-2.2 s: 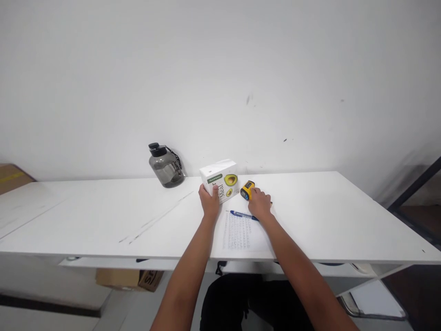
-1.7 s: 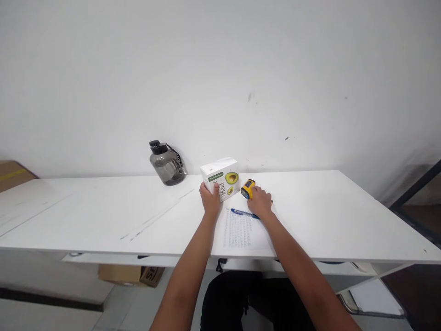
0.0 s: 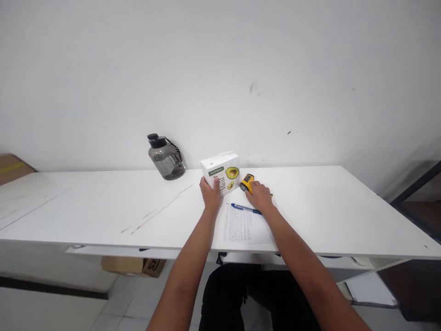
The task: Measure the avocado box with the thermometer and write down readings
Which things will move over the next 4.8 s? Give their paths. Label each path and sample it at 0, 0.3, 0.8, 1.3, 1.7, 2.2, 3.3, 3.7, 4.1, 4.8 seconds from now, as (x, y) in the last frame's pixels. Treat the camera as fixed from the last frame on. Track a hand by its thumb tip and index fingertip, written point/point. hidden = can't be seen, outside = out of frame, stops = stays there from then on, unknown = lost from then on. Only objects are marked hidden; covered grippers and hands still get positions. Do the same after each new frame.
yellow infrared thermometer: (248, 183) (248, 183) (248, 182) (249, 185) (253, 192) stops
blue pen: (246, 209) (246, 209) (246, 209) (246, 209) (247, 194) (270, 216) stops
left hand: (217, 177)/(208, 175) (217, 177)/(208, 175) (216, 177)/(208, 175) (223, 186)/(215, 183) (234, 215)/(227, 200) stops
right hand: (247, 191)/(250, 185) (248, 190)/(250, 184) (247, 190)/(249, 184) (247, 193)/(247, 188) (257, 203)/(255, 201) (254, 215)/(255, 222) (255, 215)/(258, 227) stops

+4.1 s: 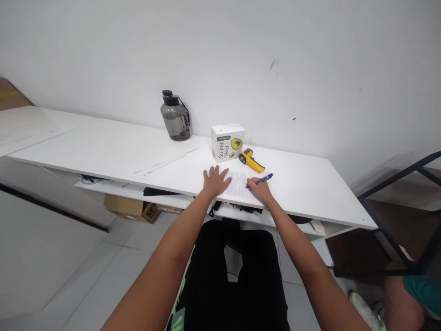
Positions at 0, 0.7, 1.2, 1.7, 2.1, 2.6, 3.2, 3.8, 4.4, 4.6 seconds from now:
right hand: (248, 179)/(247, 187) (249, 179)/(249, 188) (249, 180)/(249, 188) (250, 178)/(249, 186) (249, 179)/(248, 187) (249, 179)/(248, 187) (250, 178)/(248, 186) (252, 173)/(248, 184) stops

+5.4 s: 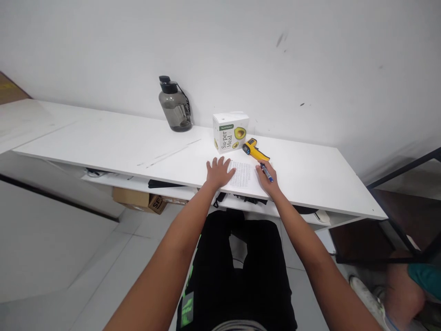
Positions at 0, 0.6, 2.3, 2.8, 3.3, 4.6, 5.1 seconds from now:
yellow infrared thermometer: (255, 151) (255, 151) (246, 145) (244, 145) (244, 146) (251, 141) (255, 140)
blue pen: (266, 172) (243, 173) (245, 177) stops
right hand: (257, 165)/(257, 162) (255, 170)/(250, 163) (244, 156)/(248, 145) (242, 152)/(245, 146) (242, 153)/(244, 147) (245, 147)/(250, 144) (247, 144)/(252, 146)

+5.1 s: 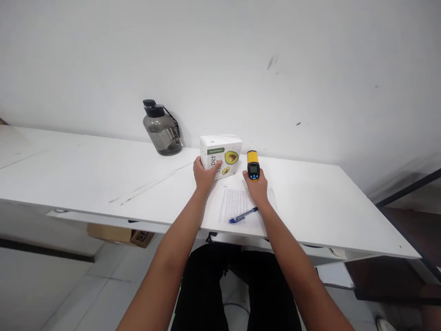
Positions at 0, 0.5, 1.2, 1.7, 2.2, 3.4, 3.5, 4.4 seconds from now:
yellow infrared thermometer: (253, 165) (254, 165) (252, 165) (252, 165) (250, 165) (250, 177) stops
blue pen: (243, 215) (243, 215) (243, 215) (243, 215) (243, 215) (243, 215) (242, 218) (271, 212)
right hand: (244, 171)/(249, 171) (245, 170)/(250, 171) (244, 170)/(248, 171) (244, 171)/(248, 170) (244, 179)/(254, 163) (251, 198)/(244, 188) (255, 208)/(249, 202) (254, 198)/(253, 209)

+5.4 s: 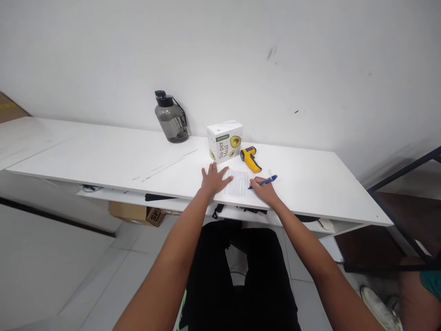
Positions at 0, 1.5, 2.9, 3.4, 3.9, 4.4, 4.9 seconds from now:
blue pen: (263, 182) (264, 182) (246, 183) (245, 176) stops
right hand: (251, 180)/(255, 188) (252, 179)/(256, 188) (251, 181)/(250, 173) (255, 177)/(254, 171) stops

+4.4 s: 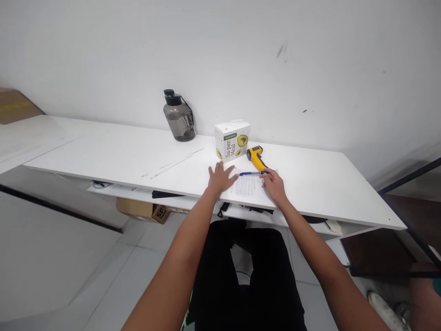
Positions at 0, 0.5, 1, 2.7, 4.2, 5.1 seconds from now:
yellow infrared thermometer: (256, 158) (256, 158) (256, 158) (254, 154) (246, 154) (246, 153)
right hand: (263, 174)/(262, 169) (264, 174)/(263, 170) (264, 173)/(263, 170) (250, 162)/(259, 155) (245, 162)/(246, 153) (246, 160)/(247, 155)

